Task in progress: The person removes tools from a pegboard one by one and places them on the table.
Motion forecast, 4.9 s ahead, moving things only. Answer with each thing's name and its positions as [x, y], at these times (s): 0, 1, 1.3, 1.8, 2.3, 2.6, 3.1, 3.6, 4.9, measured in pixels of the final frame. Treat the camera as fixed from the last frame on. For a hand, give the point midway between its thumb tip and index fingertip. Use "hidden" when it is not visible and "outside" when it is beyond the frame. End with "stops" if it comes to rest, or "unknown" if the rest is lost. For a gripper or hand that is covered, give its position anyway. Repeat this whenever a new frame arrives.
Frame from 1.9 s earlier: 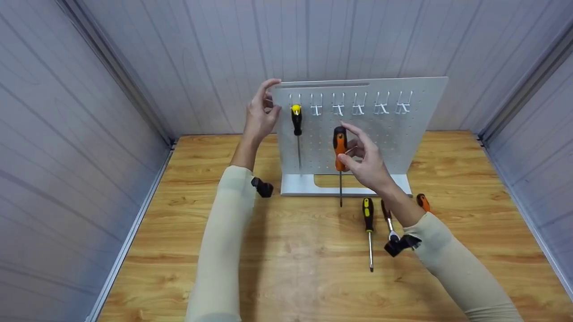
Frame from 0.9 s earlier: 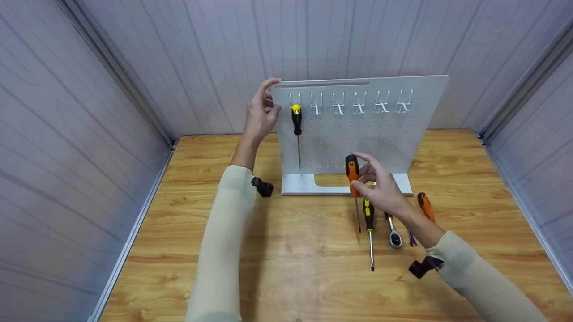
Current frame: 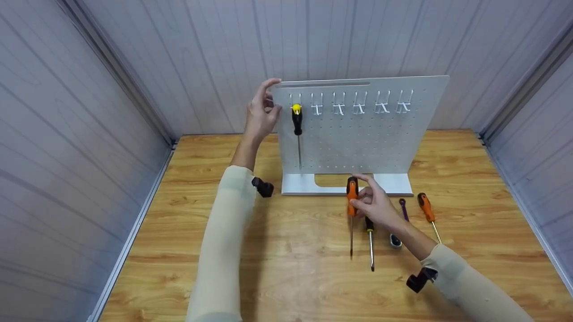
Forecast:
large orange and black screwdriver: [352, 210] [346, 223] stops
right hand: [349, 187] [341, 200] [339, 202] [339, 203] [338, 201] [341, 198] [343, 186] [337, 178] [308, 132]

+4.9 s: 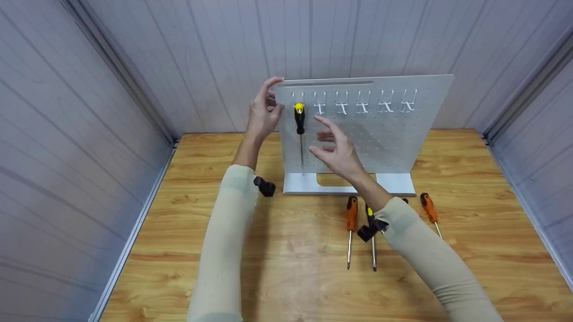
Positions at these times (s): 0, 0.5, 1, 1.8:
right hand: [310, 131] [300, 123] [295, 117] [292, 116]

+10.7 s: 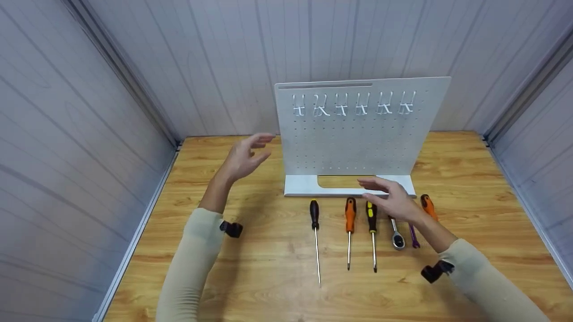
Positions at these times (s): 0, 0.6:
left hand: [270, 143] [252, 173]
right hand: [358, 186] [392, 193]

